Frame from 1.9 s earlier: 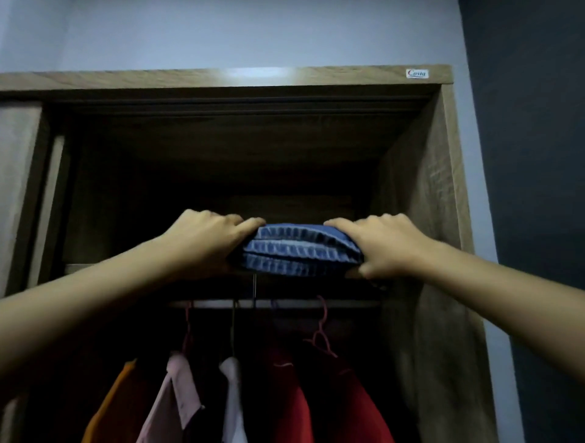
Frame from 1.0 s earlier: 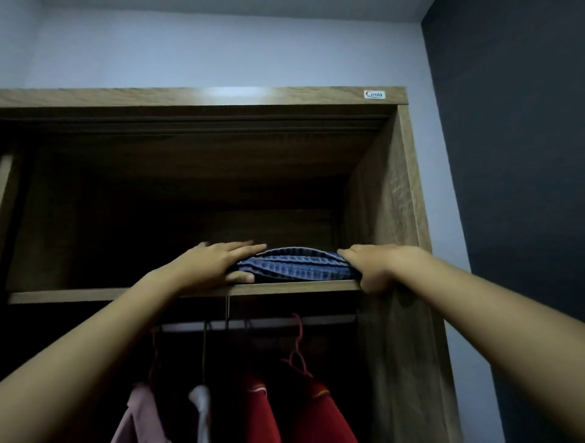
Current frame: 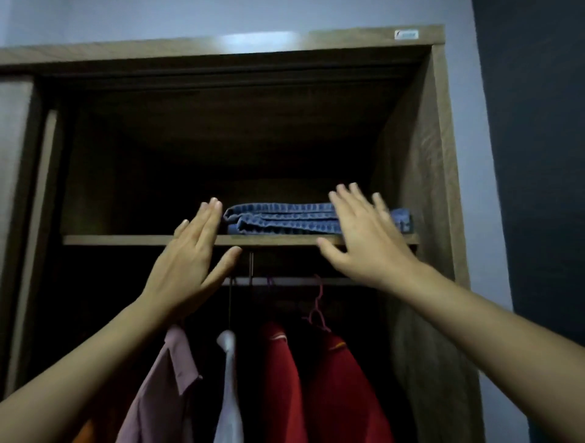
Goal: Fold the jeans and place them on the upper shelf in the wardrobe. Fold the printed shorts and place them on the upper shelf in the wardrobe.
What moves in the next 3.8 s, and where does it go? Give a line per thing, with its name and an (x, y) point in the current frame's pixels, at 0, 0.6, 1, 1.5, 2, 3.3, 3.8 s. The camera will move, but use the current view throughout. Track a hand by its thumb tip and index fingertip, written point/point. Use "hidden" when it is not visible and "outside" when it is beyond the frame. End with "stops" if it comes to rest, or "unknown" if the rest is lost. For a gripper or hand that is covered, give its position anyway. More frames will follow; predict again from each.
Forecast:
left hand: (238, 255)/(213, 205) outside unknown
right hand: (310, 240)/(329, 189) outside unknown

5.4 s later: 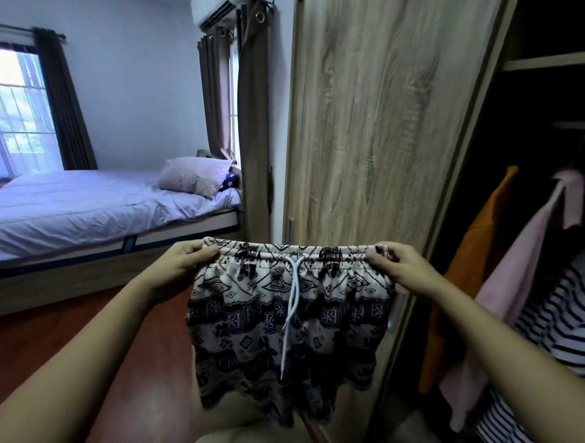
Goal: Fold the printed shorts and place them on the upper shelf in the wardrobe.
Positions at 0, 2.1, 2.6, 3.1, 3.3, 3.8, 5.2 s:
black-and-white printed shorts: (291, 320) (294, 284) (253, 317) outside outside outside outside
left hand: (231, 250)/(235, 257) (330, 197)/(281, 196) (181, 239)/(158, 245) (178, 408)/(150, 427) outside outside outside
right hand: (360, 254)/(361, 262) (332, 322)/(333, 301) unknown

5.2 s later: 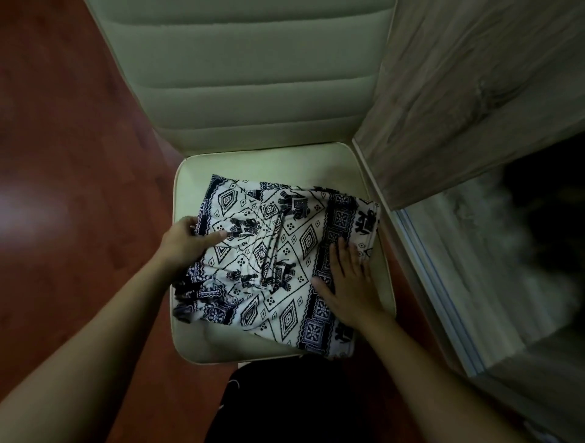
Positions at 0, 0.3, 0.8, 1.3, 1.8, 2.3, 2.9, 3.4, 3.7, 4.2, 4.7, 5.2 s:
black-and-white printed shorts: (279, 260) (266, 239) (264, 256) (267, 256) (272, 254) (268, 256) (268, 255) (277, 208) hidden hidden hidden hidden
left hand: (228, 228)/(203, 217) (248, 179)/(241, 151) (265, 300)/(281, 281) (201, 236)/(197, 254) (187, 227)/(174, 223) (237, 261)/(230, 234) (228, 264)/(184, 259) (206, 194)/(165, 186) unknown
right hand: (315, 278)/(337, 241) (357, 276)/(319, 250) (338, 239)/(313, 240) (319, 215)/(328, 224) (345, 213)/(356, 212) (302, 250)/(314, 220) (300, 253)/(340, 239) (353, 178)/(383, 179) unknown

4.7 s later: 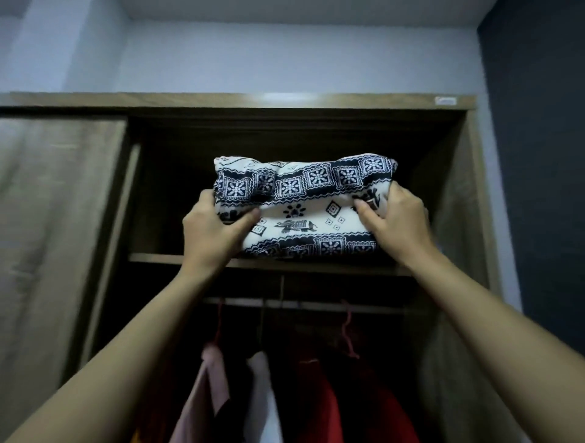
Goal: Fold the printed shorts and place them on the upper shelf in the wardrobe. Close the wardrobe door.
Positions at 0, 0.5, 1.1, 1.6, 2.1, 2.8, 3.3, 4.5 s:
black-and-white printed shorts: (303, 206) (351, 233) (334, 234) (330, 247) hidden hidden hidden hidden
wooden sliding wardrobe door: (46, 256) (46, 256) (46, 256) (46, 256) outside outside outside outside
left hand: (258, 209)/(230, 201) (306, 210)/(277, 210) (283, 231)/(283, 229) outside outside outside outside outside
right hand: (360, 198)/(379, 197) (388, 213)/(413, 204) (340, 235)/(339, 226) outside outside outside outside outside

